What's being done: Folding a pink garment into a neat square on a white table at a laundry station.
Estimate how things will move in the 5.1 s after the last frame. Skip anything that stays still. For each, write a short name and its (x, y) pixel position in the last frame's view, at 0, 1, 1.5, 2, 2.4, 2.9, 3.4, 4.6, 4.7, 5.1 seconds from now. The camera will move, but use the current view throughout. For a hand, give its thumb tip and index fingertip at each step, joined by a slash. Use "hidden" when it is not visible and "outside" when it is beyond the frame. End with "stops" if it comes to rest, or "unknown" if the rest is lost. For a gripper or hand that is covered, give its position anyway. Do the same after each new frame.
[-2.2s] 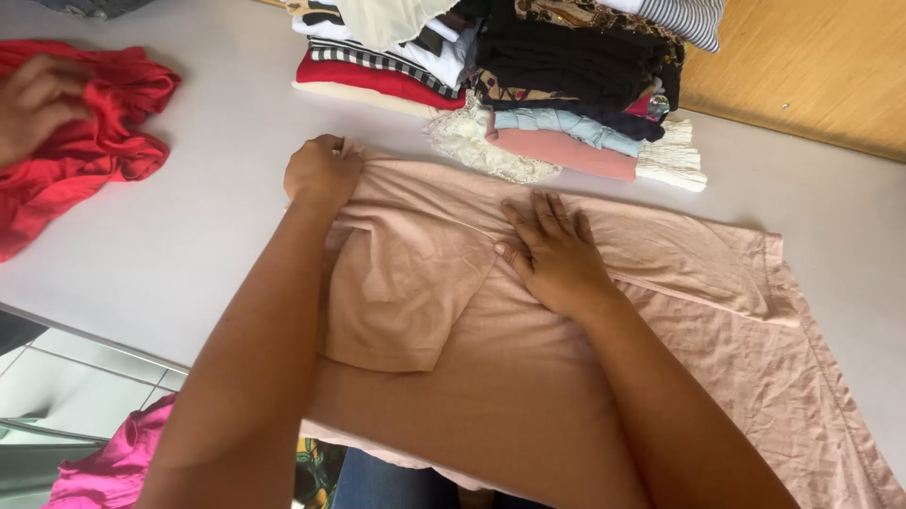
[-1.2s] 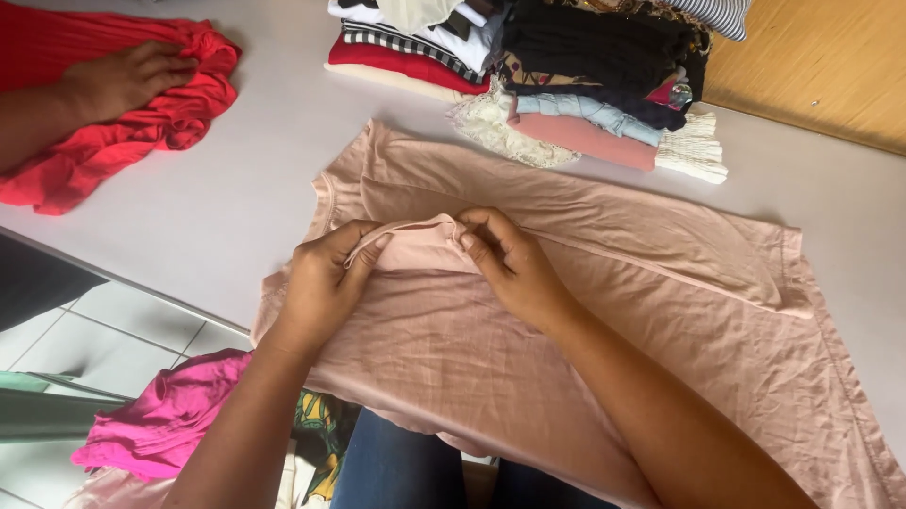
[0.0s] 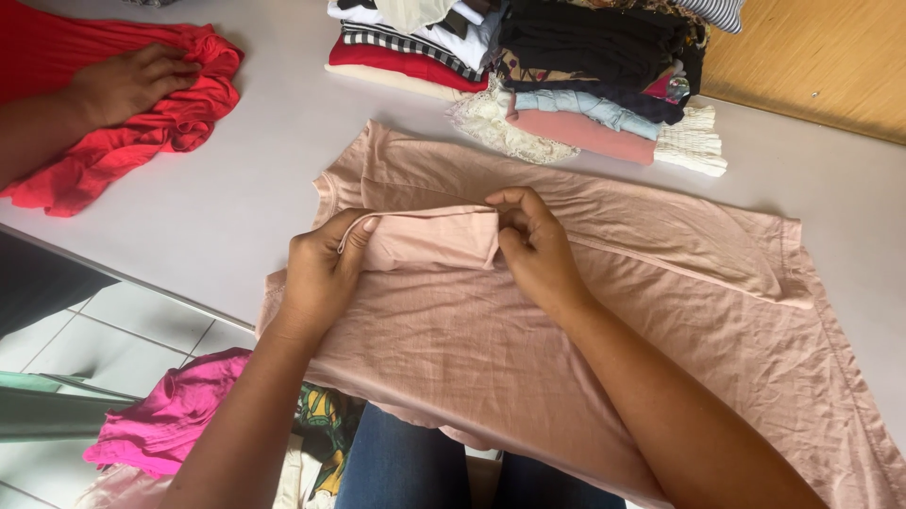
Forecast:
pale pink T-shirt: (559, 322) (556, 320) (557, 318) (548, 322) (549, 323) (545, 321) (543, 318) (535, 312) (534, 311) (526, 310)
left hand: (370, 215)/(388, 216) (358, 164)/(390, 161) (405, 196)/(384, 149) (398, 218)/(404, 191) (369, 266)/(392, 232) (373, 207)/(379, 186) (391, 159)/(377, 131) (408, 178)/(421, 174) (412, 171)/(429, 167) (411, 190)/(425, 191)
right hand: (505, 237)/(485, 202) (482, 230)/(479, 210) (505, 222)/(506, 187) (502, 237)/(482, 201) (499, 251)/(478, 239) (496, 228)/(492, 216) (502, 180)/(509, 158) (527, 207)/(517, 195) (536, 204)/(522, 190) (518, 231)/(510, 211)

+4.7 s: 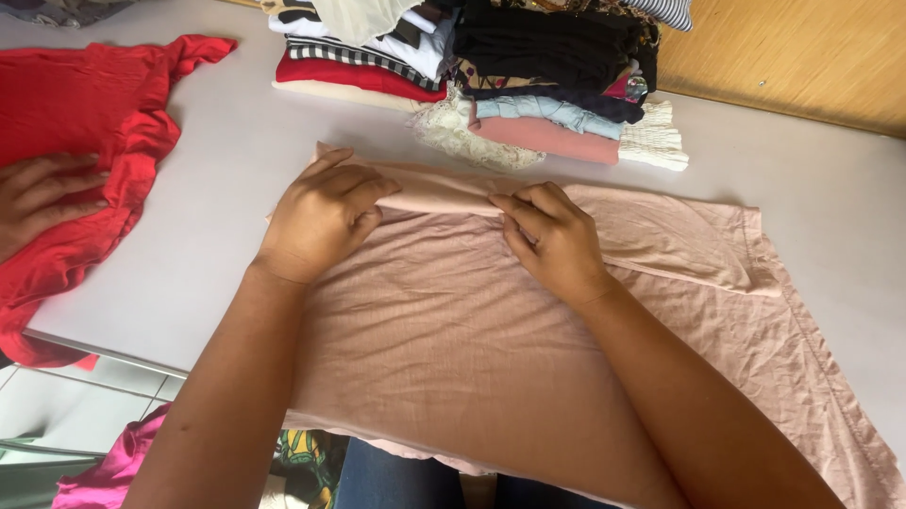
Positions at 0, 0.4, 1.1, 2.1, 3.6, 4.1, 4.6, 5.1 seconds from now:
pale pink T-shirt: (517, 328) (509, 329) (511, 331) (513, 330) (519, 331) (508, 332) (501, 325) (503, 288)
left hand: (378, 194)/(395, 188) (378, 215)/(393, 214) (487, 205)/(487, 186) (513, 231)/(492, 182) (311, 156)/(308, 166) (320, 159)/(300, 138) (323, 163)/(304, 159) (351, 133)/(332, 128)
right hand: (509, 217)/(493, 204) (494, 247)/(483, 227) (586, 254)/(570, 231) (613, 252)/(602, 219) (559, 254)/(541, 222) (548, 259)/(539, 217) (650, 216)/(650, 205) (646, 179)/(647, 164)

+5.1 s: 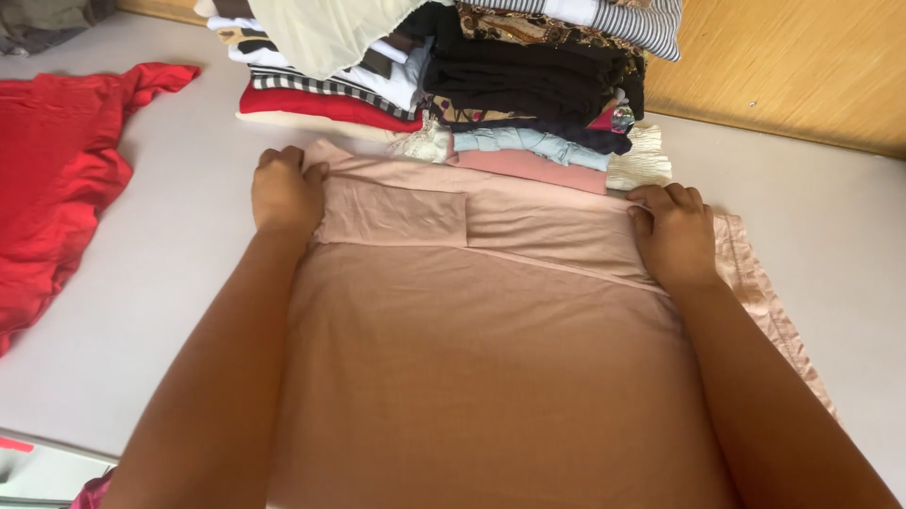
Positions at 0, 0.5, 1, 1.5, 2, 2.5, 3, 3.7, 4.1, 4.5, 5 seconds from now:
pale pink T-shirt: (488, 332) (501, 352) (520, 355) (531, 372) (529, 448) (528, 431) (533, 435) (532, 416) (543, 445) (531, 356) (532, 325)
left hand: (321, 169)/(301, 165) (473, 242)/(466, 205) (484, 250)/(433, 197) (452, 299)/(461, 282) outside outside/(452, 476) (458, 470)/(479, 435) outside outside/(230, 500) (360, 241)/(352, 242) (553, 328)/(556, 289)
right hand: (635, 214)/(637, 198) (558, 257)/(551, 217) (665, 277)/(670, 243) (674, 288)/(670, 255) outside (454, 486)/(464, 480) (580, 508)/(546, 494) outside outside (797, 386)/(775, 373) (767, 325)/(746, 334)

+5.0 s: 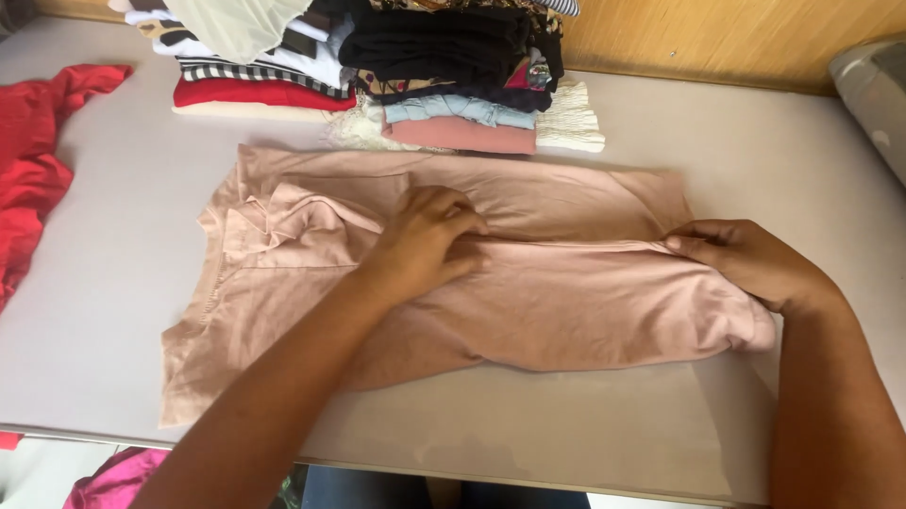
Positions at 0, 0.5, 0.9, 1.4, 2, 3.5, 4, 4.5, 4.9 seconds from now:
left hand: (484, 268)/(484, 233) (416, 256)/(410, 241) (440, 232)/(420, 214) (422, 214)/(411, 205) (450, 256)/(426, 254) (323, 259)/(325, 234) (310, 253)/(310, 229) (260, 224)/(247, 210) (252, 219)/(254, 200)
right hand: (668, 243)/(655, 255) (686, 248)/(668, 262) (674, 268)/(653, 280) (702, 225)/(694, 232) (657, 260)/(648, 251) (541, 263)/(529, 241) (414, 241)/(397, 224) (414, 231)/(408, 224) (409, 239)/(405, 233)

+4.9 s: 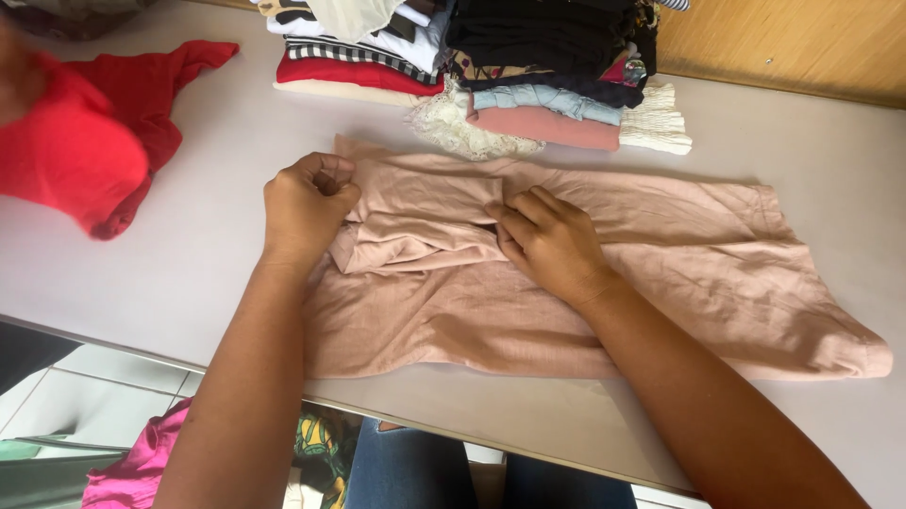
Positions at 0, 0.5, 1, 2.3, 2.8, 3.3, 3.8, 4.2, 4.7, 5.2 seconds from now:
pale pink T-shirt: (555, 271) (547, 273) (545, 270) (539, 267) (551, 266) (544, 271) (544, 269) (541, 274) (544, 265) (527, 272)
left hand: (346, 191)/(349, 173) (369, 175)/(366, 164) (469, 200)/(460, 167) (443, 211)/(450, 196) (450, 220)/(451, 197) (338, 290)/(327, 253) (338, 292)/(327, 255) (320, 284)/(301, 281) (313, 258)/(295, 253) (276, 294)/(245, 295)
right hand: (499, 220)/(495, 214) (533, 202)/(521, 180) (542, 212)/(533, 187) (580, 250)/(583, 243) (589, 253)/(588, 218) (448, 324)/(421, 284) (387, 245)/(367, 200) (426, 119)/(422, 122) (417, 173)/(426, 124) (505, 307)/(503, 304)

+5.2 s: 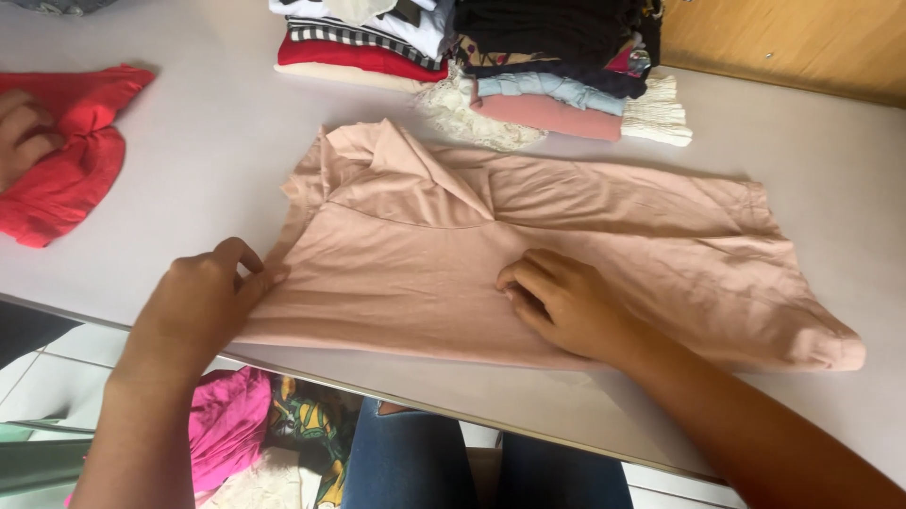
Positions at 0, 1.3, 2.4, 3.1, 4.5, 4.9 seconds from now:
pale pink T-shirt: (531, 257) (525, 261) (545, 257) (543, 260) (546, 265) (547, 267)
left hand: (280, 275)/(249, 276) (508, 232)/(504, 189) (375, 169)/(381, 151) (392, 177)/(383, 159) (389, 180)/(376, 171) (426, 186)/(435, 142)
right hand: (509, 291)/(507, 288) (775, 208)/(776, 213) (669, 213)/(665, 178) (473, 207)/(465, 186) (500, 129)/(524, 75) (458, 195)/(431, 134)

